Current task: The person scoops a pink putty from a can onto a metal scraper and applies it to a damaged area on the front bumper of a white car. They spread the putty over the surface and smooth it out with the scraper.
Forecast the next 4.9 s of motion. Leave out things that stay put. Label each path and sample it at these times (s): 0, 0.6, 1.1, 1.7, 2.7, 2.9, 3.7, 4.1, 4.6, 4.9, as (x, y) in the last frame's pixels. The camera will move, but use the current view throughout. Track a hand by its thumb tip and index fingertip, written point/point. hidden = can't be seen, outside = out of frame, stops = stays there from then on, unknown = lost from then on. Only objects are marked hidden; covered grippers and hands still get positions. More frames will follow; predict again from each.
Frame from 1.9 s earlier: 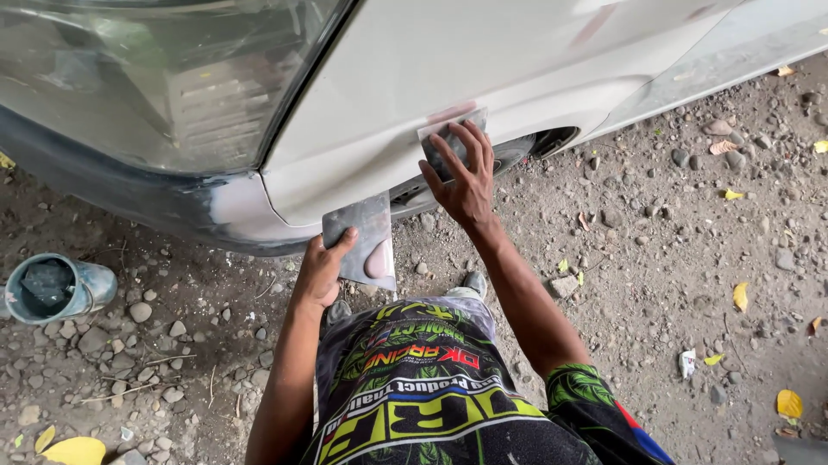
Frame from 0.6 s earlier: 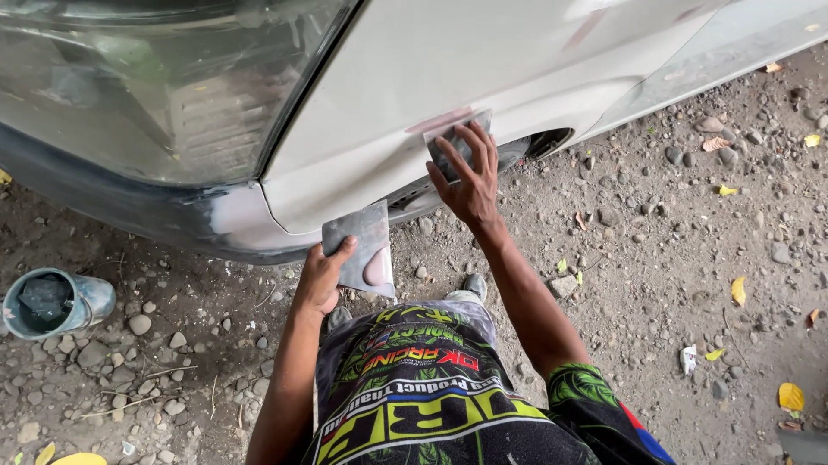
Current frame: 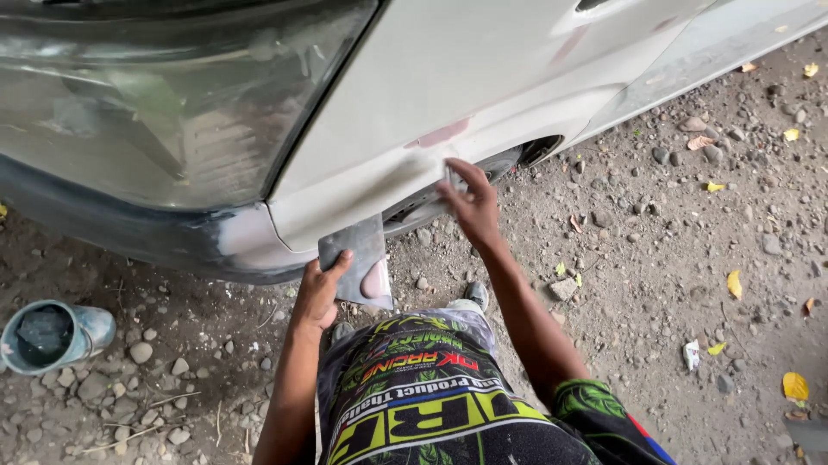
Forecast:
metal scraper with pink putty blob: (357, 261) (328, 288) (347, 281) (382, 237) (314, 271) (318, 269) (363, 269) (357, 267) (351, 265) (353, 262)
small metal putty spreader: (453, 178) (438, 148) (486, 181) (458, 248) (427, 151) (437, 154) (456, 142) (452, 160) (442, 150) (439, 163)
left hand: (348, 253)/(352, 248) (320, 280)/(325, 274) (339, 271)/(342, 270) (370, 227)/(374, 228) (306, 263)/(312, 259) (309, 260)/(315, 256) (358, 260)/(360, 257) (351, 259)/(354, 260) (345, 258)/(350, 259) (347, 252)/(352, 253)
right hand: (440, 186)/(445, 163) (475, 132)/(439, 138) (529, 162)/(486, 154) (456, 283)/(436, 265) (461, 134)/(424, 141) (476, 139)/(440, 137) (426, 164)/(443, 134) (427, 184)/(439, 154) (410, 171)/(425, 146) (413, 183)/(426, 158)

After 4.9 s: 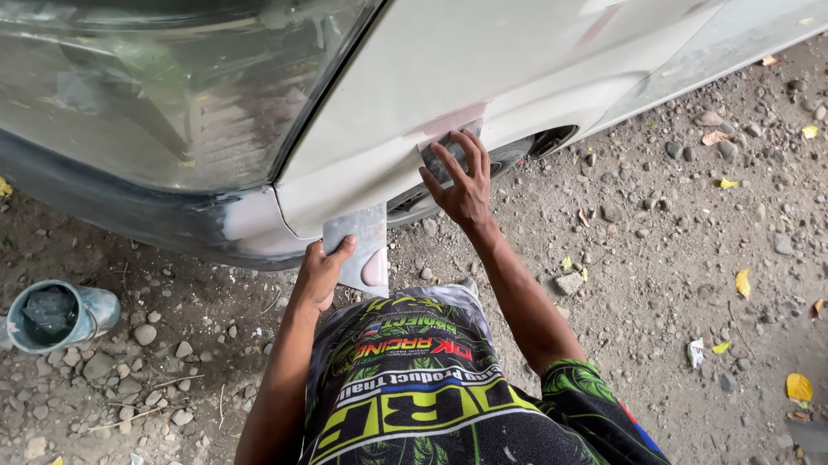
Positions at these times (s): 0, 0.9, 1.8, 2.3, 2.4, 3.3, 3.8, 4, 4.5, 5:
metal scraper with pink putty blob: (358, 249) (368, 241) (351, 229) (385, 213) (388, 209) (366, 227) (384, 216) (402, 219) (384, 219) (394, 240)
small metal putty spreader: (450, 150) (450, 171) (443, 147) (429, 229) (434, 229) (475, 156) (460, 244) (459, 225) (440, 259) (441, 251)
left hand: (353, 239)/(357, 241) (363, 235)/(369, 240) (340, 222)/(347, 217) (377, 207)/(381, 205) (380, 201)/(386, 203) (356, 218)/(360, 219) (370, 209)/(379, 205) (389, 224)/(383, 253) (374, 226)/(380, 241) (385, 226)/(387, 229)
right hand: (422, 170)/(437, 143) (429, 192)/(438, 161) (413, 168)/(428, 138) (427, 268)/(423, 229) (431, 277)/(424, 238) (452, 176)/(471, 140) (446, 288)/(434, 254) (437, 261)/(436, 222) (430, 300)/(418, 261) (449, 292)/(422, 277)

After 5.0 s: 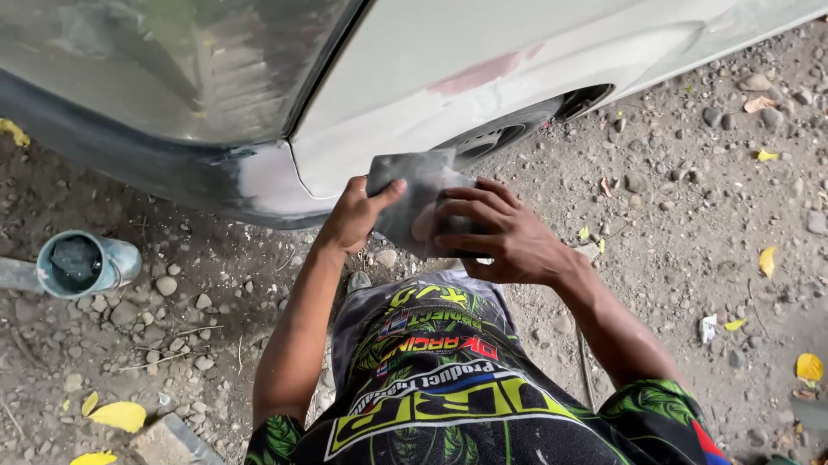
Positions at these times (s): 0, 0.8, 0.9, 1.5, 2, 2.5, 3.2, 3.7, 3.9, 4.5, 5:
metal scraper with pink putty blob: (409, 200) (355, 217) (360, 211) (391, 191) (386, 205) (431, 195) (414, 208) (403, 230) (415, 236) (457, 254) (455, 278)
small metal putty spreader: (458, 213) (455, 128) (457, 136) (468, 156) (473, 144) (510, 166) (520, 85) (514, 146) (481, 215) (527, 258) (514, 239)
left hand: (400, 185)/(401, 188) (345, 209)/(345, 202) (351, 206)/(353, 202) (379, 189)/(382, 183) (373, 201)/(375, 196) (420, 194)/(420, 189) (406, 207)/(405, 209) (389, 235)/(389, 233) (409, 244)/(412, 262) (450, 263)/(442, 253) (455, 286)/(463, 286)
right hand: (464, 256)/(437, 239) (427, 144)/(441, 118) (434, 155)/(443, 127) (443, 182)/(444, 151) (454, 161)/(468, 129) (494, 198)/(497, 164) (490, 112)/(517, 74) (510, 164)/(514, 133) (507, 234)/(487, 208) (541, 271)/(500, 255) (535, 266)/(506, 251)

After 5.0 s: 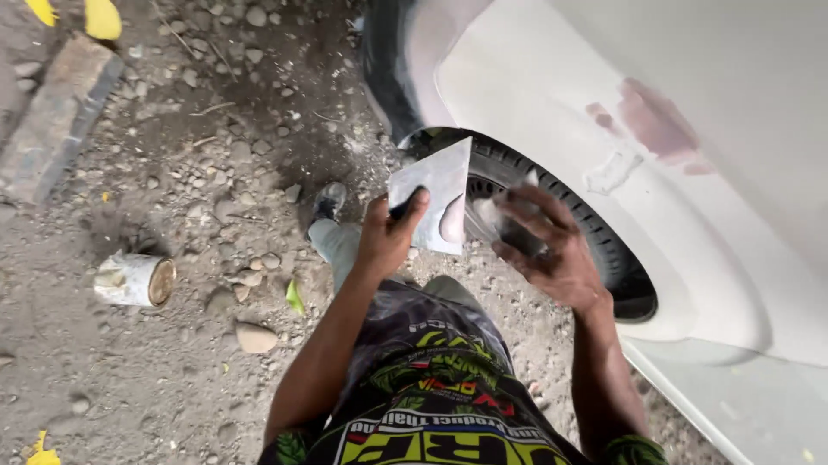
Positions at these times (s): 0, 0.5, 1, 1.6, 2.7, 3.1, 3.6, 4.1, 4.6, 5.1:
metal scraper with pink putty blob: (432, 196) (447, 181) (493, 294) (492, 299) (483, 182) (422, 157) (418, 159) (466, 159) (510, 171) (413, 167)
small metal putty spreader: (510, 217) (497, 252) (544, 288) (546, 297) (512, 237) (601, 187) (592, 191) (549, 225) (513, 214) (608, 182)
left hand: (425, 197)/(425, 212) (447, 196)/(445, 210) (477, 290)/(472, 309) (482, 294)/(486, 307) (493, 173)/(491, 179) (423, 143)/(418, 151) (416, 143)/(405, 149) (469, 147)/(464, 156) (514, 170)/(493, 174) (417, 157)/(409, 164)
right hand: (491, 257)/(493, 217) (477, 285)/(479, 240) (521, 305)/(534, 264) (516, 308)/(540, 279) (483, 265)/(483, 227) (564, 178)/(601, 168) (559, 181)/(585, 171) (520, 220)/(546, 210) (472, 237)/(483, 205) (567, 171)/(600, 164)

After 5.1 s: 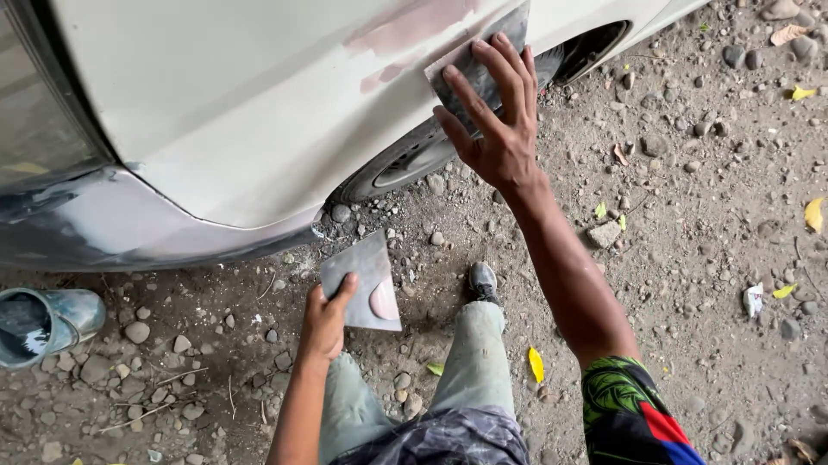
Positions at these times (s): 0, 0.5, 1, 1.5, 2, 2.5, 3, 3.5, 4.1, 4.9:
metal scraper with pink putty blob: (364, 283) (359, 282) (352, 277) (364, 256) (393, 206) (375, 255) (372, 270) (373, 272) (388, 229) (373, 244)
small metal putty spreader: (477, 67) (474, 70) (472, 92) (460, 136) (470, 215) (469, 85) (466, 88) (464, 114) (457, 238) (453, 127)
left hand: (354, 277)/(358, 285) (350, 277)/(355, 281) (341, 275)/(350, 276) (355, 255)/(363, 266) (383, 205)/(385, 222) (364, 251)/(363, 272) (362, 265)/(369, 270) (365, 267)/(371, 276) (369, 223)/(375, 220) (359, 241)/(369, 241)
right hand: (438, 113)/(450, 74) (442, 113)/(444, 80) (436, 123)/(448, 98) (439, 164)/(442, 134) (467, 268)/(444, 245) (437, 133)/(440, 94) (435, 127)/(439, 96) (433, 134)/(443, 111) (460, 281)/(434, 249) (424, 152)/(432, 123)

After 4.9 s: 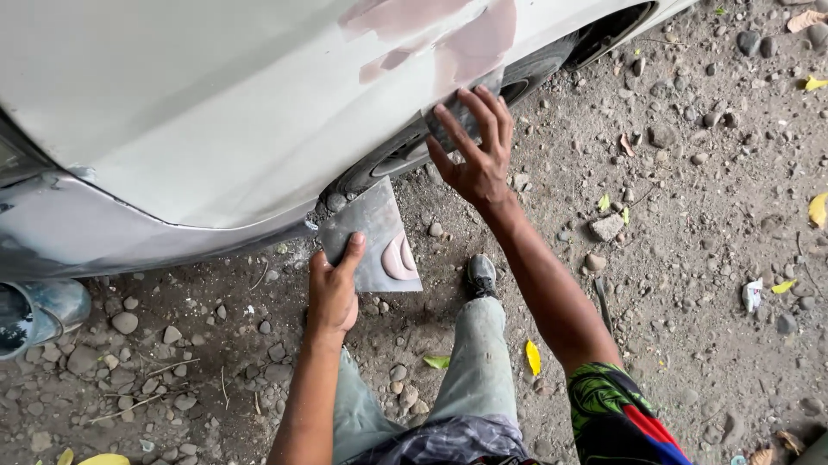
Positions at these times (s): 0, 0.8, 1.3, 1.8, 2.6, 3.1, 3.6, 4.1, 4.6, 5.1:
metal scraper with pink putty blob: (373, 240) (404, 241) (386, 252) (405, 216) (379, 248) (384, 243) (409, 252) (314, 280) (280, 317) (272, 320)
small metal putty spreader: (463, 112) (517, 44) (506, 69) (471, 202) (502, 61) (491, 139) (536, 254) (510, 271) (458, 80) (475, 52)
left hand: (357, 238)/(368, 237) (390, 239)/(396, 250) (371, 251)/(378, 254) (393, 221)/(397, 228) (364, 245)/(370, 258) (369, 242)/(379, 247) (386, 247)/(387, 255) (292, 283)/(295, 291) (255, 319)/(266, 307) (246, 322)/(263, 309)
right hand: (430, 139)/(440, 108) (481, 91)/(504, 36) (474, 110)/(495, 72) (472, 242)/(462, 204) (467, 109)/(485, 64) (473, 174)/(473, 142) (532, 308)/(494, 286) (503, 325)/(478, 268) (532, 43)/(477, 53) (575, 7)/(492, 29)

